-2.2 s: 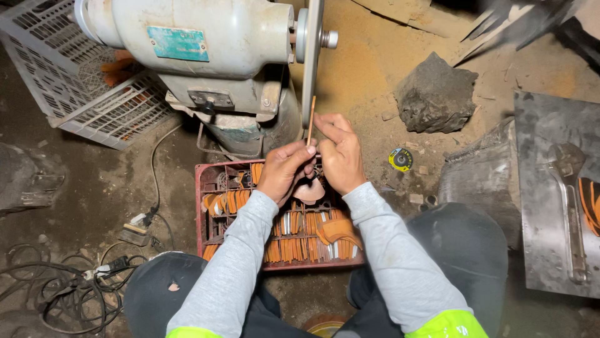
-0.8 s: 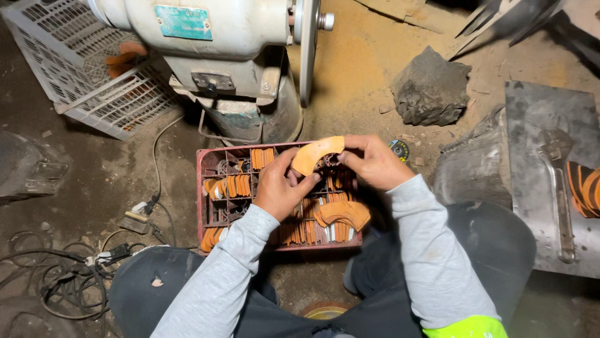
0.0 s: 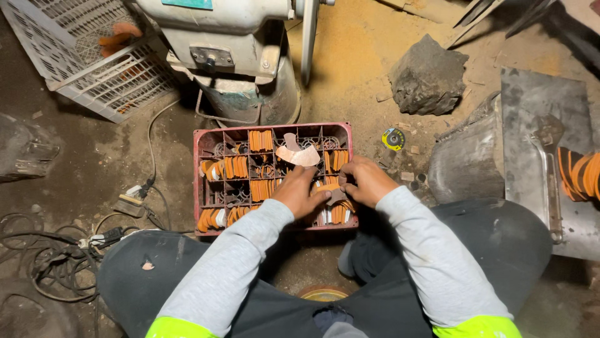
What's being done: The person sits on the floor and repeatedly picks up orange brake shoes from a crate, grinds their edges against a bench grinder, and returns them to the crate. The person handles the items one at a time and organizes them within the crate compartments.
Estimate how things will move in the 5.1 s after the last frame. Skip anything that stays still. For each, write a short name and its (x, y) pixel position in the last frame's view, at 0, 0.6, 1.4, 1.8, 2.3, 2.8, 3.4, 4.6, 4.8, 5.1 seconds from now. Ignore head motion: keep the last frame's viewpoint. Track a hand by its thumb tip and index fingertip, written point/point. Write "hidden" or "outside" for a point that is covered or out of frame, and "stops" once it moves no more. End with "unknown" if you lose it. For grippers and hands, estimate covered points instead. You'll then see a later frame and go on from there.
orange curved brake shoe: (326, 188) (330, 185) (341, 190) stops
orange curved brake shoe: (298, 156) (298, 156) (301, 135) (325, 121) (313, 74) (315, 72) (318, 99) (321, 126) (332, 125) (328, 115)
left hand: (329, 193)/(315, 166) (330, 191)/(324, 179) (298, 167)/(277, 140) (325, 149)/(313, 127) (315, 105)/(318, 101) (314, 103)/(320, 101) (318, 134)/(311, 112) (328, 150)/(319, 142) (325, 148)/(304, 148) (321, 131)/(315, 117)
right hand: (345, 186)/(347, 183) (338, 178)/(344, 170) (305, 145)/(307, 134) (337, 124)/(339, 105) (327, 93)/(319, 63) (327, 95)/(317, 61) (335, 106)/(325, 83) (326, 150)/(317, 127) (341, 135)/(337, 117) (342, 105)/(338, 103)

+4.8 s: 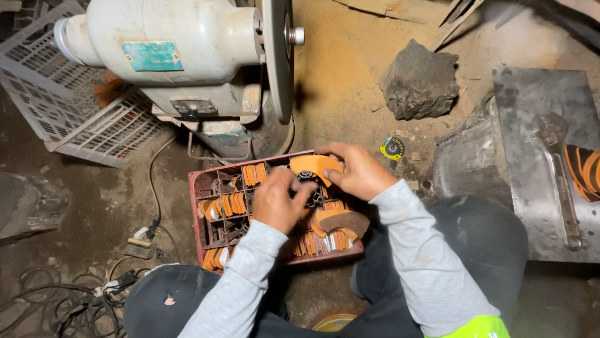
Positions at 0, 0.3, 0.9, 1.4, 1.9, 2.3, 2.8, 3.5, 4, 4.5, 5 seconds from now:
orange curved brake shoe: (316, 165) (310, 156) (291, 104) (297, 147) (291, 107) (294, 147) (289, 109) (301, 187) (340, 227) (337, 224) (333, 223)
orange curved brake shoe: (293, 186) (293, 186) (293, 186) (293, 186) (293, 186) (293, 186) (293, 186) (293, 186) (293, 186) (293, 186) (281, 183)
left hand: (313, 186)/(292, 187) (307, 170)/(299, 155) (296, 128)/(298, 139) (299, 167)/(293, 161) (296, 133)/(299, 142) (299, 165)/(295, 154) (296, 136)/(302, 138) (293, 195)/(288, 178) (293, 212)/(282, 196) (288, 207)/(277, 191) (272, 201)/(262, 185)
right hand: (326, 173)/(321, 153) (323, 144)/(320, 140) (306, 124)/(296, 96) (328, 142)/(310, 135) (307, 124)/(295, 99) (325, 146)/(307, 141) (306, 127)/(292, 101) (321, 177)/(312, 173) (351, 221)/(350, 212) (344, 207)/(347, 196) (297, 198)/(291, 175)

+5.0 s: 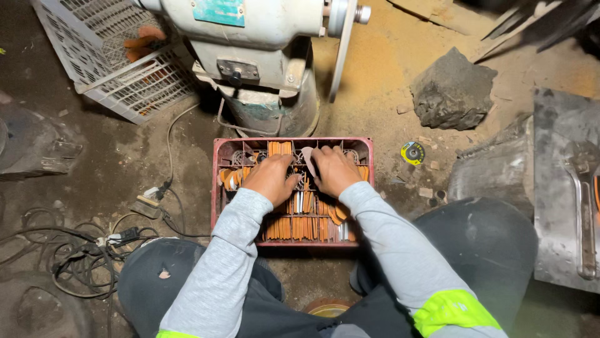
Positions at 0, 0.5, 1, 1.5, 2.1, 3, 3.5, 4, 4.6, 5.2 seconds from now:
orange curved brake shoe: (309, 161) (331, 171) (344, 124) (338, 89) (336, 117) (333, 127) (342, 84) (331, 129) (346, 145) (341, 78)
left hand: (297, 177)/(290, 160) (313, 160)/(319, 173) (332, 155)/(334, 147) (333, 122)/(339, 119) (330, 151)/(326, 137) (321, 158)/(317, 143) (334, 118)/(340, 116) (329, 163)/(325, 153) (343, 169)/(330, 131) (338, 111)/(341, 117)
right hand: (318, 181)/(317, 157) (344, 162)/(337, 163) (346, 123)/(346, 113) (346, 110)/(341, 85) (351, 126)/(340, 113) (362, 132)/(347, 118) (349, 108)/(343, 82) (345, 148)/(325, 131) (358, 148)/(350, 135) (355, 106)/(341, 77)

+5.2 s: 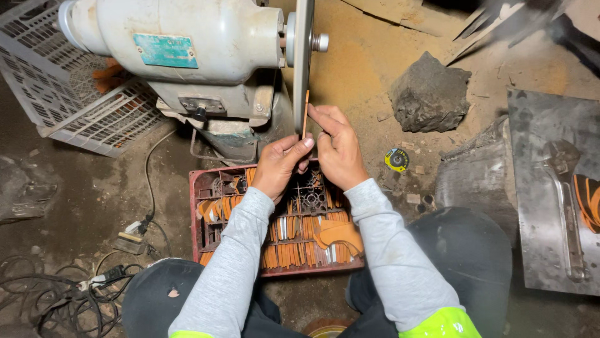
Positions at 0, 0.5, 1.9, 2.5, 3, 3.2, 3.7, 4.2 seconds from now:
orange curved brake shoe: (306, 115) (303, 162) (328, 213) hidden hidden hidden hidden hidden
stack of orange brake shoes: (335, 237) (335, 237) (335, 237) (334, 234) (330, 231) (332, 238) (323, 253) (306, 287)
left hand: (310, 142)/(314, 147) (312, 187)/(293, 165) (322, 236)/(310, 231) (318, 248)/(306, 249) (337, 266)/(330, 268) (336, 264)/(330, 267) (328, 263)/(333, 264) (294, 260)/(295, 246)
right hand: (327, 137)/(309, 108) (335, 168)/(316, 164) (338, 212)/(332, 206) (343, 246)/(343, 205) (339, 251)/(337, 214) (341, 258)/(346, 218) (331, 269)/(334, 239) (300, 308)/(308, 274)

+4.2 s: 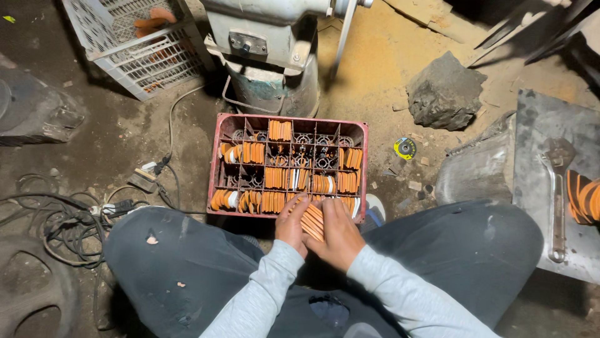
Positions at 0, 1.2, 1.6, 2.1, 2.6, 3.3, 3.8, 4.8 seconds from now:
stack of orange brake shoes: (313, 222) (300, 213) (305, 198) (275, 193) (221, 174) (228, 173) (235, 167) hidden
left hand: (304, 200)/(305, 192) (286, 185)/(287, 174) (316, 218)/(295, 201) (280, 205)/(270, 193) (225, 184)/(208, 174) (232, 174)/(214, 172) (244, 175)/(217, 148) (260, 172)/(244, 158)
right hand: (306, 236)/(319, 205) (292, 244)/(295, 223) (298, 220)/(310, 198) (296, 234)/(301, 184) (307, 226)/(309, 201) (314, 226)/(316, 202) (313, 225)/(315, 204) (311, 234)/(313, 215)

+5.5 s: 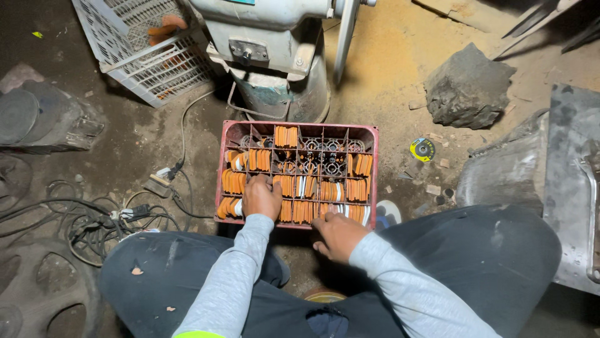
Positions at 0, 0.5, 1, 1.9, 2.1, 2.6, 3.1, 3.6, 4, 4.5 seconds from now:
left hand: (277, 184)/(269, 185) (273, 180)/(270, 180) (273, 178)/(268, 181) (276, 180)/(271, 183) (273, 180)/(269, 183) (273, 184)/(267, 184) (273, 181)/(266, 174) (273, 179)/(269, 182) (275, 182)/(265, 185) (284, 194)/(274, 198)
right hand: (318, 246)/(319, 224) (315, 244)/(317, 223) (308, 249)/(308, 222) (312, 246)/(314, 225) (313, 246)/(316, 223) (315, 243)/(318, 220) (318, 241)/(321, 220) (316, 244)/(320, 223) (315, 240)/(319, 221) (294, 184)/(286, 196)

